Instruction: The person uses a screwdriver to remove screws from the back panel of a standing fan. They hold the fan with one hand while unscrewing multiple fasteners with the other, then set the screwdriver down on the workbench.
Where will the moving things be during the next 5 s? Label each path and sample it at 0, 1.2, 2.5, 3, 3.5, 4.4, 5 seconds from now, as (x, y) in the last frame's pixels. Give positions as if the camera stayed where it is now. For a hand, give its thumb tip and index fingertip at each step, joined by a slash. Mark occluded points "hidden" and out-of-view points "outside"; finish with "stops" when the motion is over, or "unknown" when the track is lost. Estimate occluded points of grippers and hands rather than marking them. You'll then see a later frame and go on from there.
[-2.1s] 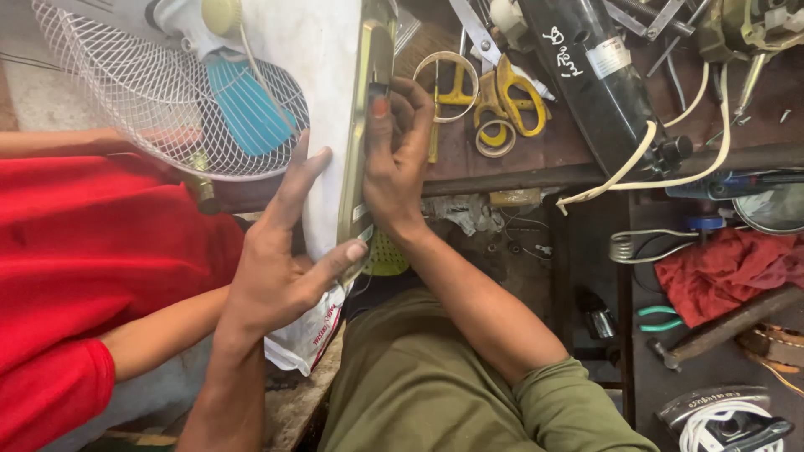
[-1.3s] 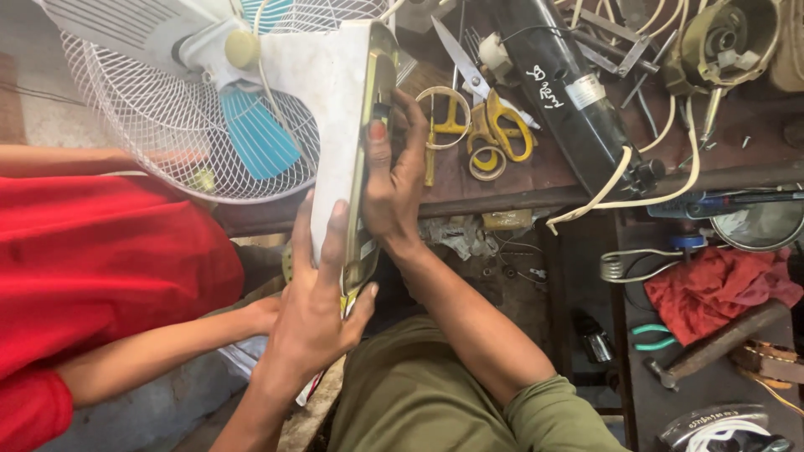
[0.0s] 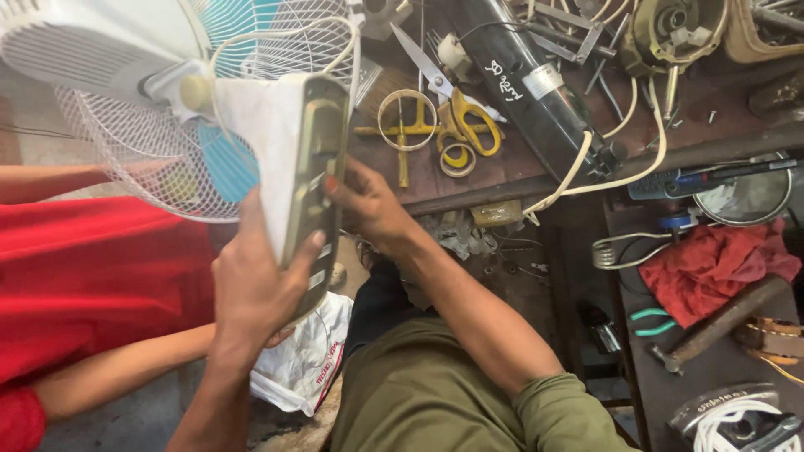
white fan with blue blades: (214, 113) (120, 104) (193, 35) (220, 43) (99, 60) (63, 67) (58, 66)
left hand: (319, 234)/(265, 183) (181, 215)/(34, 137) (215, 183)/(145, 85) (249, 168)/(192, 77) (196, 184)/(123, 69) (169, 174)/(125, 80) (173, 172)/(125, 82)
right hand: (329, 184)/(309, 160) (267, 244)/(274, 203) outside (707, 128)/(716, 110) unknown

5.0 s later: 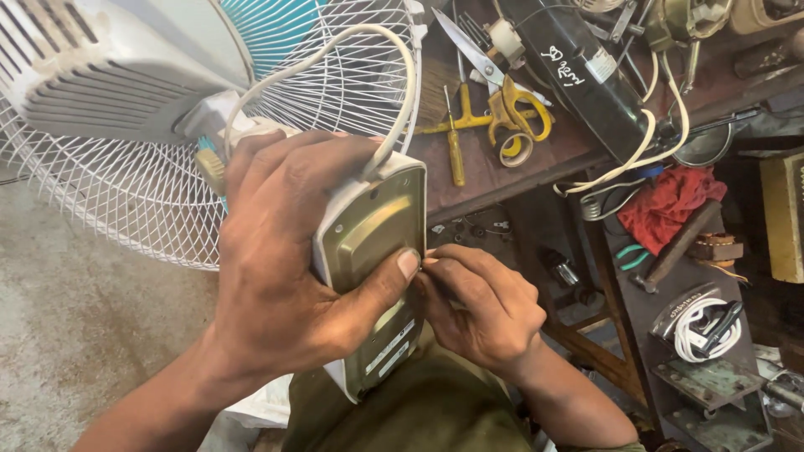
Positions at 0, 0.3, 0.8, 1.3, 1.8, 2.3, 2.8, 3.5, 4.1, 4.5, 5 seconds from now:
white fan with blue blades: (232, 138) (234, 133) (243, 133) (339, 88) (360, 88) (281, 129) (194, 175) (180, 169) (187, 156) (192, 150) (234, 128)
small metal screw: (422, 266) (422, 267) (425, 266) (414, 260) (421, 260) (460, 255) hidden hidden (414, 268) (420, 267) (437, 252)
small metal screw: hidden hidden hidden hidden hidden (667, 216) (374, 329) hidden hidden hidden hidden
left hand: (405, 253)/(369, 154) (406, 254)/(370, 153) (407, 256)/(375, 156) (398, 238)/(365, 141) (389, 234)/(352, 143) (432, 236)/(395, 132) (411, 247)/(378, 139) (406, 243)/(374, 135) (404, 241)/(377, 133) (409, 239)/(379, 135) (413, 231)/(384, 124)
right hand: (418, 266)/(437, 255) (423, 267)/(435, 255) (426, 271)/(437, 253) (450, 254)/(468, 251) (707, 106)/(716, 93) (670, 205)/(682, 197) (382, 334)/(405, 310) (370, 311)/(374, 307) (374, 308)/(365, 293) (367, 318)/(380, 299) (427, 228)/(448, 224)

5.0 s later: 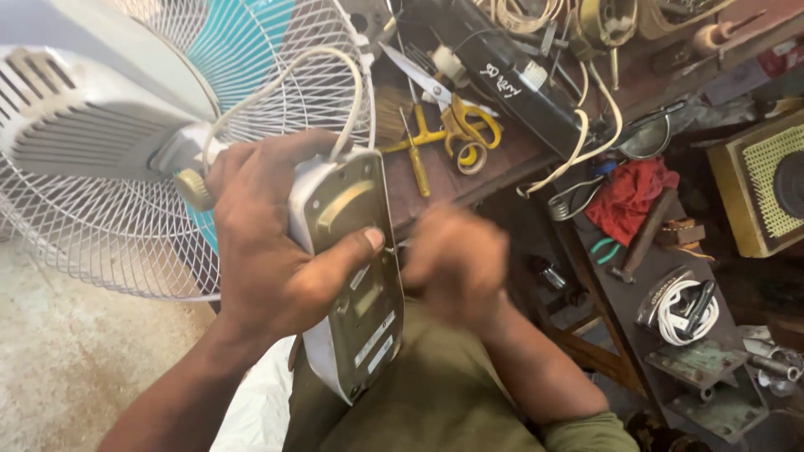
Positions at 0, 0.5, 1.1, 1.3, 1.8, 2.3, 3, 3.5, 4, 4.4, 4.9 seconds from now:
white fan with blue blades: (207, 163) (206, 159) (195, 158) (194, 159) (178, 161) (176, 159) (173, 159) (183, 154) (177, 162) stops
yellow-handled screwdriver: (416, 161) (441, 194) (447, 273) (460, 278) (444, 275) (451, 280) (434, 278) (430, 269) (424, 271) (428, 263) (434, 267)
left hand: (370, 235)/(331, 147) (369, 243)/(333, 160) (369, 240)/(335, 151) (366, 238)/(336, 146) (361, 241)/(334, 157) (361, 241)/(335, 157) (360, 238)/(333, 157) (360, 238)/(336, 159) (361, 251)/(336, 159) (352, 276)/(345, 139) (357, 242)/(344, 151)
right hand: (387, 235)/(406, 230) (443, 208)/(436, 177) (470, 289)/(449, 254) (482, 304)/(452, 261) (466, 310)/(442, 266) (462, 304)/(443, 263) (462, 311)/(435, 278) (466, 303)/(447, 268) (458, 297)/(441, 264) (472, 295)/(446, 254) (455, 295)/(440, 259)

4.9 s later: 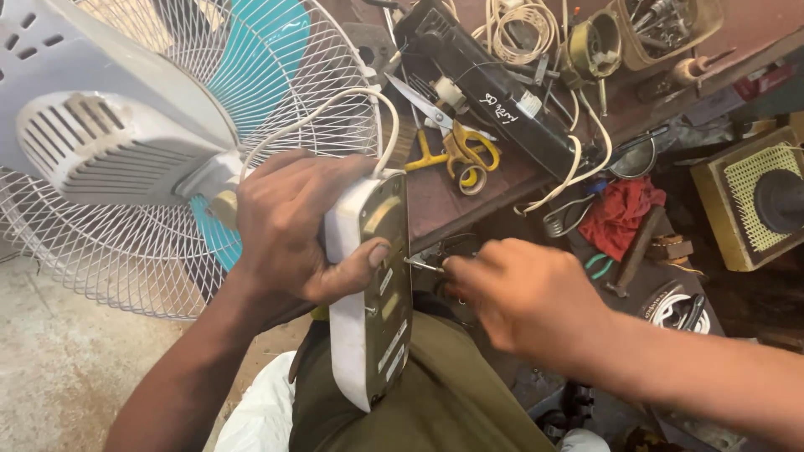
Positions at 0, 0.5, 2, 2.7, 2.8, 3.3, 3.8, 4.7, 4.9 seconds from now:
white fan with blue blades: (224, 176) (225, 174) (209, 192) (224, 187) (214, 180) (221, 195) (203, 198) (228, 195) (220, 193)
yellow-handled screwdriver: (446, 271) (450, 268) (450, 323) (443, 320) (445, 321) (456, 326) (444, 317) (442, 323) (454, 321)
small metal screw: (371, 310) (368, 313) (389, 313) (385, 310) (387, 309) (378, 315) stops
left hand: (384, 244)/(370, 163) (377, 246)/(368, 168) (389, 322)/(319, 259) (392, 316)/(324, 256) (388, 317)/(321, 256) (390, 318)/(319, 262) (387, 319)/(316, 262) (393, 320)/(329, 263) (392, 320)/(327, 263)
right hand: (469, 295)/(454, 262) (473, 290)/(463, 262) (465, 348)/(450, 315) (465, 344)/(445, 306) (458, 347)/(439, 308) (467, 343)/(436, 316) (446, 339)/(431, 303) (451, 338)/(434, 312) (462, 338)/(435, 313)

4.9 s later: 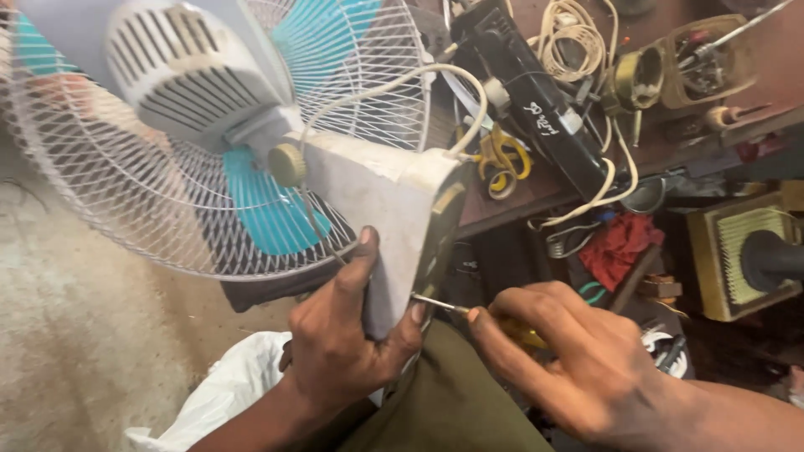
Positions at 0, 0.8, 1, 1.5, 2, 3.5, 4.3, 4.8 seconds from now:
white fan with blue blades: (264, 136) (248, 139) (247, 139) (254, 128) (268, 115) hidden (384, 124) (345, 132)
yellow-handled screwdriver: (480, 316) (468, 316) (473, 314) (450, 319) (439, 323) (472, 160) stops
small metal screw: (415, 296) (411, 298) (410, 295) (401, 299) (399, 300) hidden hidden hidden
small white plastic clip with screw: hidden hidden hidden hidden hidden hidden (518, 214) (503, 228)
right hand: (492, 334)/(475, 303) (480, 342)/(476, 309) (482, 343)/(468, 306) (474, 338)/(468, 308) (464, 361)/(450, 311) (702, 97)/(700, 82) (522, 229)/(530, 198) (508, 229)/(516, 210)

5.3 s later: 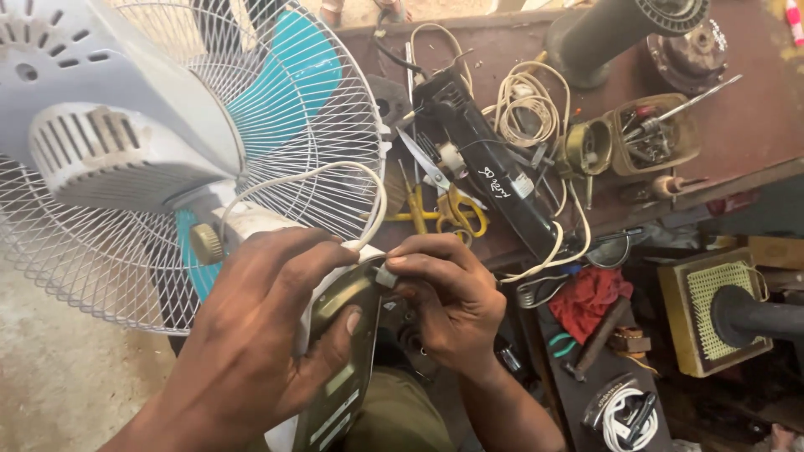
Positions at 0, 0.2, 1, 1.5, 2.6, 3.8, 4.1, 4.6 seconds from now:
white fan with blue blades: (207, 201) (189, 204) (288, 157) (192, 206) (211, 203) (220, 203) (224, 204) (227, 209)
yellow-handled screwdriver: (415, 207) (415, 207) (415, 207) (467, 215) (444, 321) (447, 319) (450, 314) (468, 325)
left hand: (356, 316)/(343, 246) (346, 313)/(374, 236) (368, 295)/(383, 250) (371, 312)/(379, 277) (375, 320)/(378, 273) (379, 303)/(378, 270) (385, 298)/(388, 260) (381, 305)/(394, 259)
right hand: (400, 276)/(396, 260) (397, 273)/(392, 255) (459, 204)/(468, 187) (480, 219)/(463, 201) (456, 346)/(452, 302) (465, 353)/(456, 308) (480, 360)/(465, 311) (470, 360)/(457, 308)

